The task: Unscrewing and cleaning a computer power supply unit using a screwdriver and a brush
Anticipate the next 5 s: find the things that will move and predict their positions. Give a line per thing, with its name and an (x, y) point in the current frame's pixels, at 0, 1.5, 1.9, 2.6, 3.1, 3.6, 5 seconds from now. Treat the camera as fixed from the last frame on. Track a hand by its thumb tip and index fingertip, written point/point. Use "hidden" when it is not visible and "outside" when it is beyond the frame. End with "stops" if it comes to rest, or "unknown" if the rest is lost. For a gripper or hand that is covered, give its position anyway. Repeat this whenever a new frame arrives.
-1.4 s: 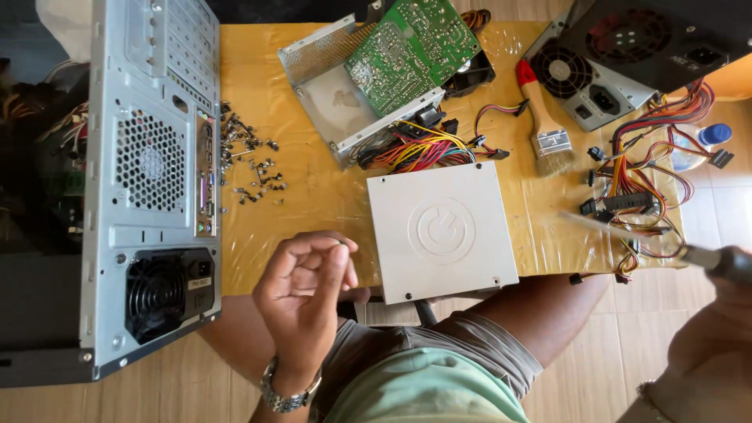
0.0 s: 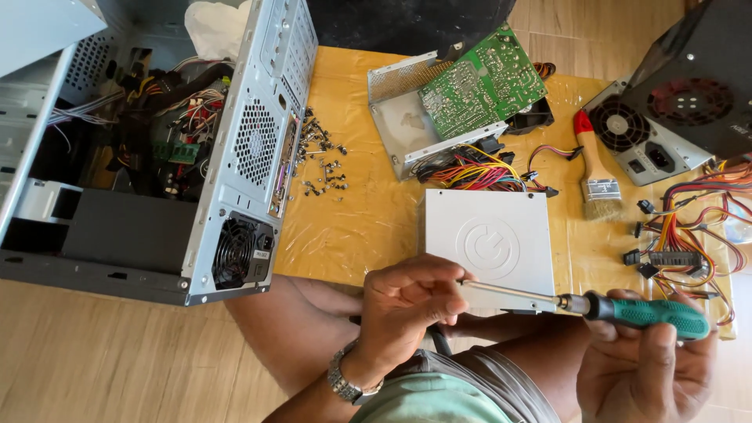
green-handled screwdriver: (593, 307) (486, 181) (444, 165) (427, 165) (468, 160) (458, 151) (457, 143)
small black screw: (461, 282) (396, 211) (391, 213) (415, 216) (427, 214) hidden hidden
left hand: (460, 302)/(457, 276) (422, 236)/(405, 206) (421, 238)/(405, 209) (434, 239)/(418, 209) (447, 220)/(425, 178) (449, 192)/(449, 189) (448, 197)/(443, 206)
right hand: (669, 331)/(684, 299) (530, 169)/(589, 105) (478, 152)/(511, 63) (430, 152)/(442, 72) (404, 154)/(507, 110) (422, 169)/(478, 158) (431, 172)/(450, 131)

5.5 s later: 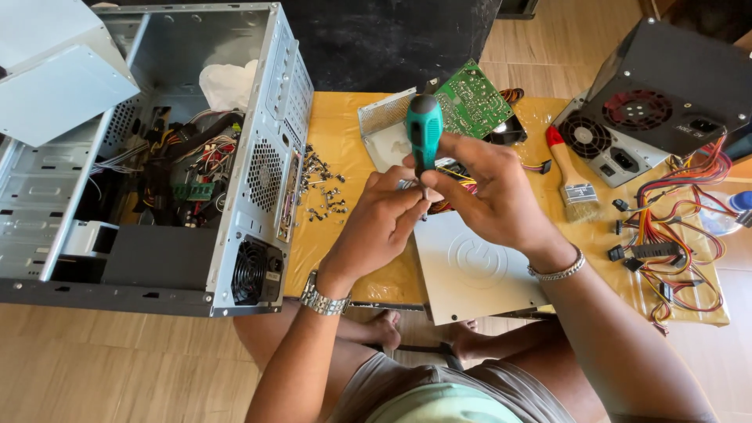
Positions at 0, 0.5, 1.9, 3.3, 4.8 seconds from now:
green-handled screwdriver: (424, 156) (436, 171) (559, 239) (556, 218) (547, 220)
small black screw: (424, 219) hidden (448, 201) stops
left hand: (432, 206)/(434, 209) (441, 208)/(441, 207) (441, 229)/(421, 201) (355, 223)/(351, 225) (320, 180)/(326, 180)
right hand: (419, 180)/(420, 158) (414, 194)/(414, 178) (547, 237)/(563, 222) (550, 249)/(564, 216) (553, 235)/(562, 213)

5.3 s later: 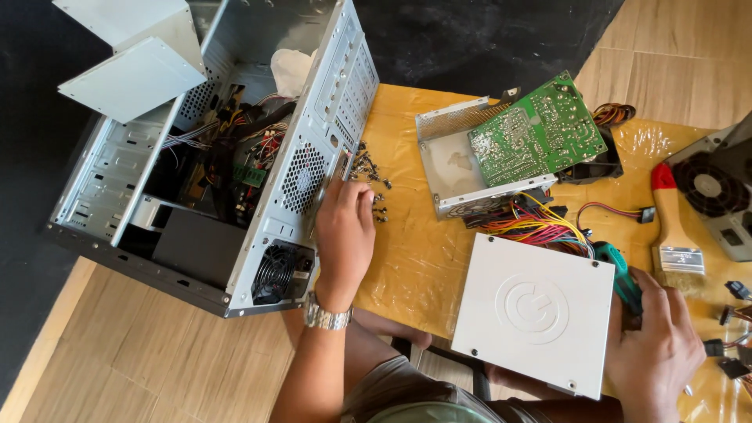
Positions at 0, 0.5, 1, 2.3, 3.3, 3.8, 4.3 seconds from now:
green-handled screwdriver: (623, 282) (649, 361) outside outside outside outside (692, 357)
small dark screw: hidden (398, 282) (473, 392) (518, 393) (536, 409) (468, 351) hidden
left hand: (366, 191)/(369, 193) (395, 289)/(395, 281) (467, 404)/(457, 384) (508, 397)/(506, 382) (526, 413)/(535, 407) (463, 350)/(469, 342) (362, 242)/(366, 241)

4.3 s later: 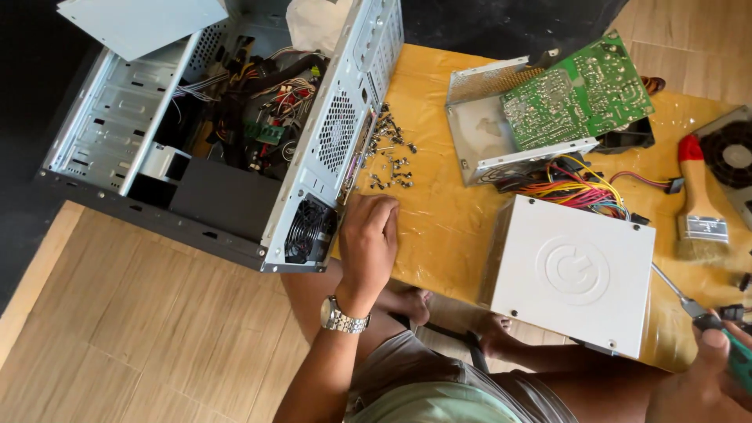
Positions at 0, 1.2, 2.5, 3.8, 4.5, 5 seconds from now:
green-handled screwdriver: (707, 325) outside outside (743, 387) outside outside
small silver screw: hidden (533, 293) (605, 354) (623, 340) hidden hidden
left hand: (392, 206)/(397, 204) (525, 297)/(529, 289) (593, 356)/(601, 349) (608, 350)/(608, 332) (684, 378)/(703, 367) (686, 377)/(691, 372)
right hand: (720, 328)/(716, 326) outside outside outside (744, 405)/outside (723, 382)/outside

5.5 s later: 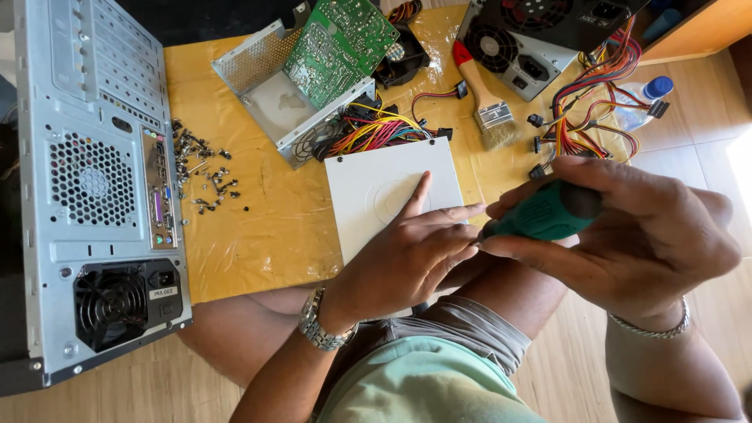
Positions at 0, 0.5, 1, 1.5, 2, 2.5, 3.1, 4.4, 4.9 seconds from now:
green-handled screwdriver: (517, 223) (486, 231) (504, 242) (484, 250) (479, 241) (492, 246) (540, 238) (503, 237) (505, 242)
left hand: (471, 256)/(472, 250) (448, 256)/(455, 231) (441, 247)/(449, 228) (431, 239)/(438, 218) (428, 235)/(436, 211) (428, 234)/(437, 214) (428, 234)/(437, 213) (432, 237)/(440, 220) (435, 236)/(441, 223)
right hand: (484, 246)/(565, 161) (544, 271)/(528, 204) (536, 293)/(565, 219) (494, 244)/(512, 238) (474, 257)/(501, 220) (489, 262)/(525, 222) (545, 263)/(583, 226) (496, 233)/(549, 235) (528, 264)/(525, 224)

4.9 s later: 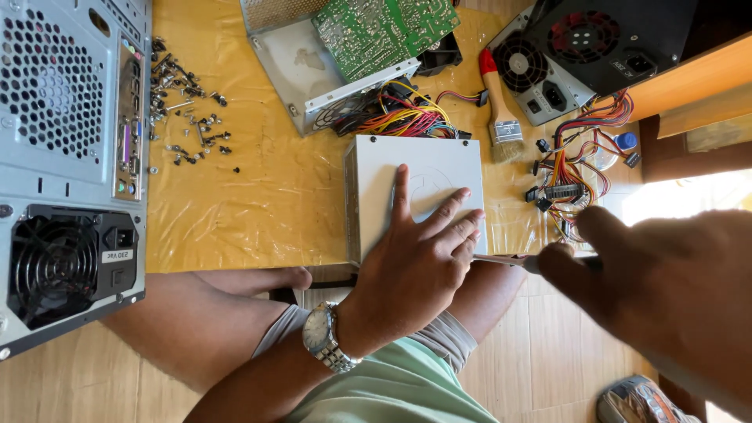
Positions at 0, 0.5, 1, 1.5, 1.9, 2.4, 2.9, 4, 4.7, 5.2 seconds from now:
green-handled screwdriver: (546, 264) (542, 262) (555, 267) (542, 266) (556, 276) (722, 223) (582, 202) outside stops
white power supply unit: (417, 200) (417, 200) (417, 200) (417, 200) (417, 200) (417, 200) (417, 200) (444, 225) (485, 231) (472, 236)
left hand: (475, 247)/(477, 233) (475, 246)/(479, 232) (473, 248)/(478, 233) (478, 248)/(480, 232) (479, 251)/(481, 236) (487, 274)/(483, 234) (417, 283)/(373, 201) (502, 333)/(460, 209) (496, 319)/(519, 256) (494, 307)/(455, 229)
right hand: (564, 289)/(575, 251) (546, 267)/(573, 244) (555, 277)/(581, 249) (560, 264)/(564, 257) (567, 263)/(573, 253) (676, 247)/(694, 192) (531, 212)/(540, 193) (501, 270)/(512, 220) (567, 257)/(556, 222) (540, 215)/(538, 179)

